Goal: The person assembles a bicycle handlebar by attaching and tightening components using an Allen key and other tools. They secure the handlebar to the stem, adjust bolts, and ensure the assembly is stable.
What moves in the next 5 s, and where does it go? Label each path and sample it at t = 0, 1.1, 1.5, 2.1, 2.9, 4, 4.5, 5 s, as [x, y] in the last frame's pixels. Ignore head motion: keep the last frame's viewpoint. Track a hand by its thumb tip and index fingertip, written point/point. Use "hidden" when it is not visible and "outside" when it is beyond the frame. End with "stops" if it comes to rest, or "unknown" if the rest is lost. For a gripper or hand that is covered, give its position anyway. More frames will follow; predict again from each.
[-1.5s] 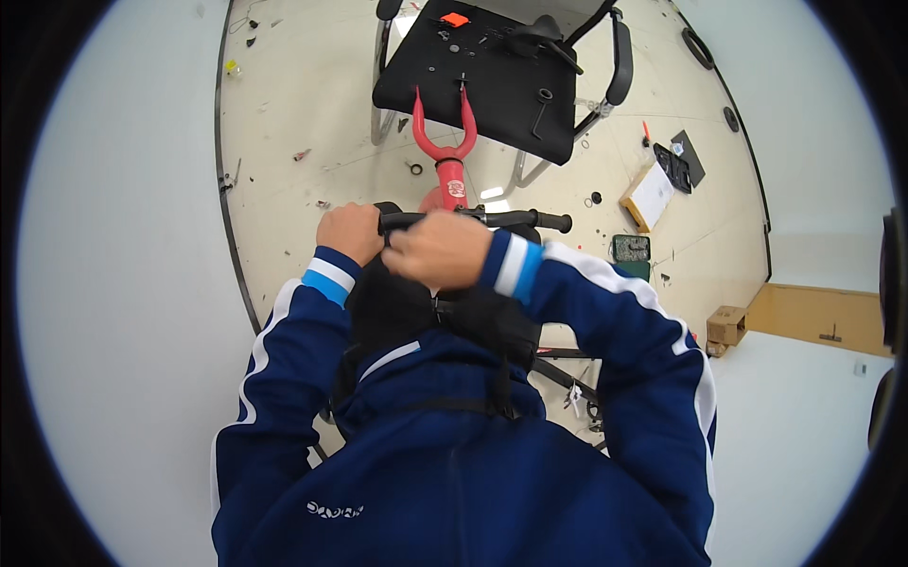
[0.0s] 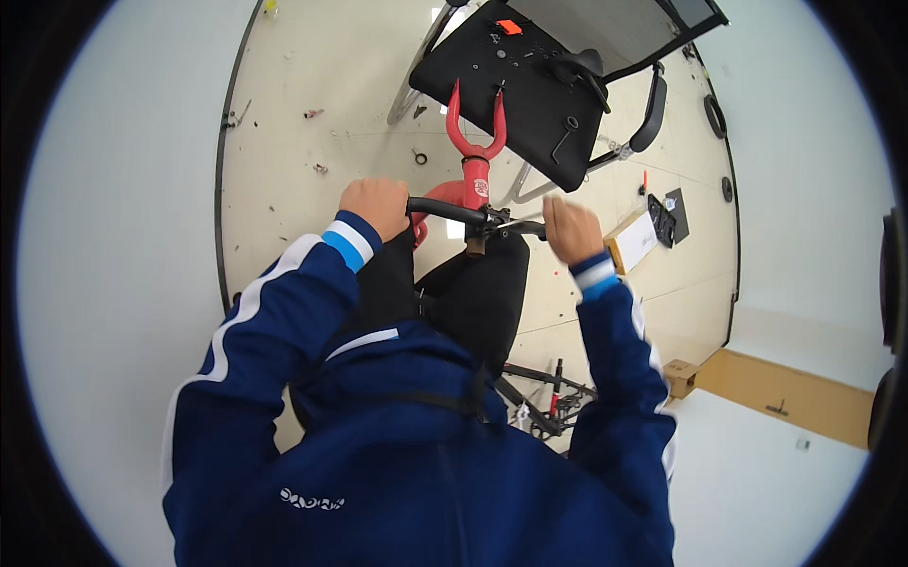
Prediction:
black L-shaped Allen key: [521, 220] [486, 251] [496, 257] [508, 265] [500, 185] [501, 252] [504, 249] [491, 248]
left hand: [395, 211]/[387, 203] [410, 219]/[402, 212] [409, 218]/[400, 212] [395, 210]/[387, 206] [413, 218]/[401, 213] [382, 209]/[371, 202] stops
right hand: [539, 206]/[547, 214] [467, 299]/[470, 291] [451, 190]/[449, 181] [510, 295]/[523, 302] [490, 155]/[497, 159] [525, 272]/[535, 283] [527, 273]/[537, 278] [514, 270]/[519, 272]

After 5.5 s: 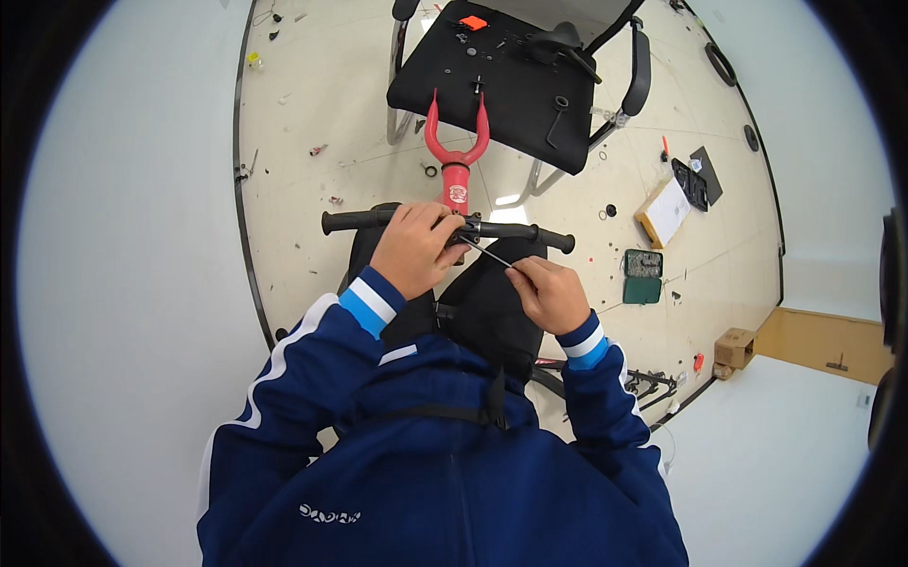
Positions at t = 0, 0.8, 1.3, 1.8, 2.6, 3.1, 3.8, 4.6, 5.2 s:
black L-shaped Allen key: [490, 254] [487, 253] [483, 252] [484, 252] [475, 246] [482, 245] [480, 194] [481, 208] [474, 202]
left hand: [456, 244]/[456, 222] [438, 237]/[428, 216] [450, 239]/[451, 232] [447, 242]/[451, 234] [453, 241]/[449, 234] [467, 242]/[454, 237] [446, 229]/[438, 204] [455, 233]/[447, 215] [449, 220]/[448, 212]
right hand: [510, 274]/[517, 274] [510, 272]/[515, 269] [505, 271]/[511, 267] [501, 268]/[504, 261] [488, 261]/[492, 253] [495, 256]/[499, 249] [471, 204]/[472, 199] [498, 215]/[493, 207] [494, 208]/[491, 201]

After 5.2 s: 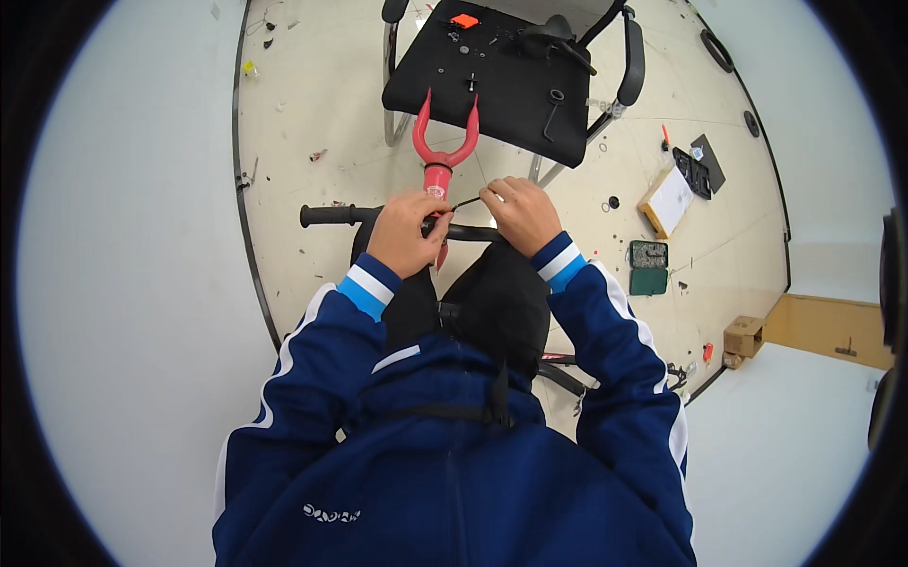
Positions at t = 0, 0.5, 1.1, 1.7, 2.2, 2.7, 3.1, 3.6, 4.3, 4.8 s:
black L-shaped Allen key: [472, 200] [464, 200] [476, 210] [453, 257] [467, 235] [469, 236] [467, 235] [465, 235] [457, 241] [483, 185]
right hand: [492, 204]/[490, 197] [489, 197]/[486, 191] [489, 213]/[491, 210] [463, 287]/[458, 257] [481, 261]/[480, 246] [484, 262]/[482, 249] [479, 261]/[480, 250] [477, 258]/[478, 248] [463, 264]/[462, 264] [465, 208]/[465, 209]

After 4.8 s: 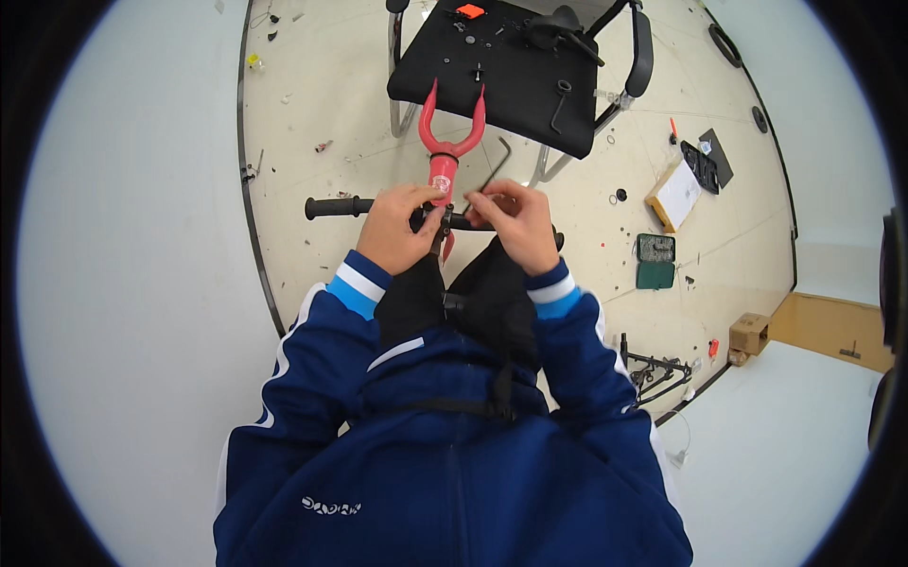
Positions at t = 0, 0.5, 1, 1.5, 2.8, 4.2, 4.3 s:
black L-shaped Allen key: [490, 174] [459, 161] [457, 162] [453, 168] [453, 166] [448, 158] [445, 156]
left hand: [438, 210]/[441, 194] [453, 173]/[458, 160] [463, 180]/[454, 168] [457, 183]/[459, 171] [454, 177]/[460, 166] [447, 167]/[448, 152] [442, 166]/[444, 151]
right hand: [472, 198]/[471, 198] [456, 191]/[453, 185] [451, 196]/[451, 180] [452, 201]/[450, 188] [451, 199]/[446, 187] [444, 189]/[439, 178] [441, 189]/[436, 177]

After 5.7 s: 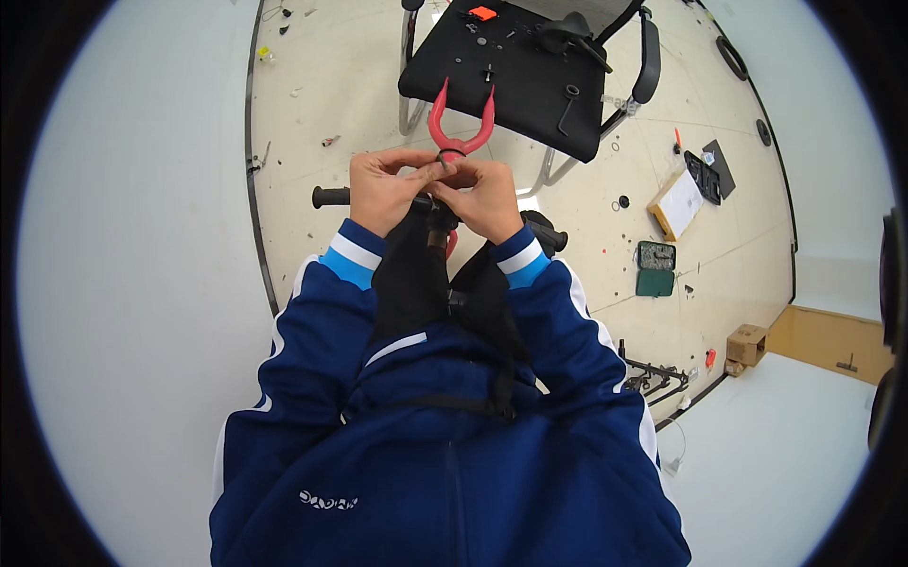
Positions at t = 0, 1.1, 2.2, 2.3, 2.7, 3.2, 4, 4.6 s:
black L-shaped Allen key: [441, 160] [442, 160] [446, 160] [450, 160] [445, 160] [433, 137] hidden hidden
left hand: [442, 166]/[441, 156] [444, 167]/[444, 150] [445, 168]/[449, 155] [446, 170]/[447, 155] [441, 170]/[444, 157] [448, 161]/[441, 154] [434, 196]/[430, 192] [417, 203]/[422, 195]
right hand: [432, 183]/[434, 175] [440, 185]/[435, 172] [438, 186]/[436, 177] [439, 186]/[438, 178] [434, 189]/[435, 172] [432, 185]/[452, 182] [604, 234]/[605, 235] [568, 244]/[568, 247]

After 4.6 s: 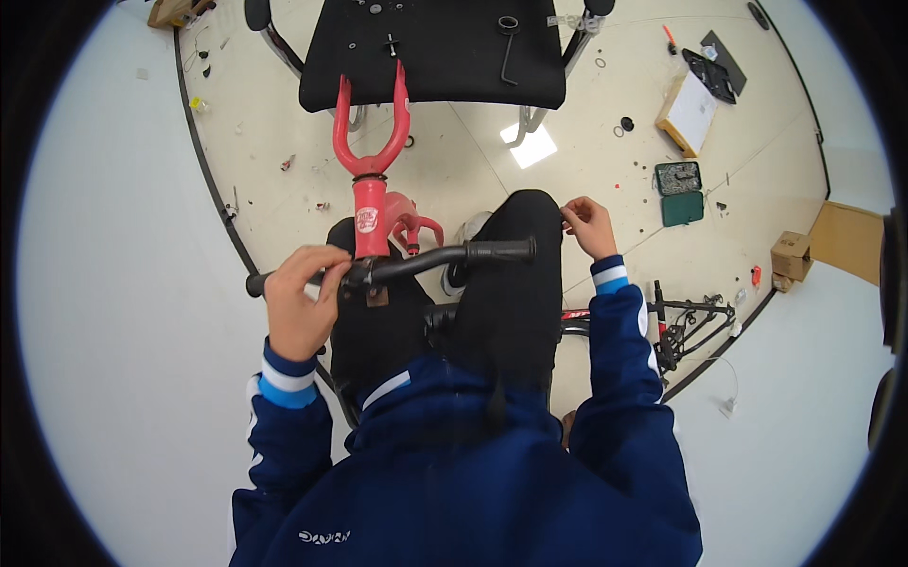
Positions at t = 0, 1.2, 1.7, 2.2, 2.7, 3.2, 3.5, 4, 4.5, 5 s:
black L-shaped Allen key: hidden [415, 223] [377, 240] [193, 237] [338, 192] [341, 213] [343, 222] stops
left hand: [340, 267]/[340, 258] [407, 219]/[409, 215] [369, 254]/[367, 250] [211, 264]/[209, 256] [346, 225]/[350, 205] [351, 235]/[353, 228] [356, 245]/[353, 231] [350, 243]/[349, 234] [354, 241]/[353, 226] [352, 241]/[355, 227]
right hand: [562, 209]/[564, 212] [713, 399]/[715, 403] [678, 340]/[678, 346] [440, 185]/[433, 175] [328, 221]/[327, 216] [330, 241]/[335, 222] [336, 243]/[338, 228] [327, 244]/[329, 224] [327, 230]/[333, 208] [321, 252]/[320, 232]

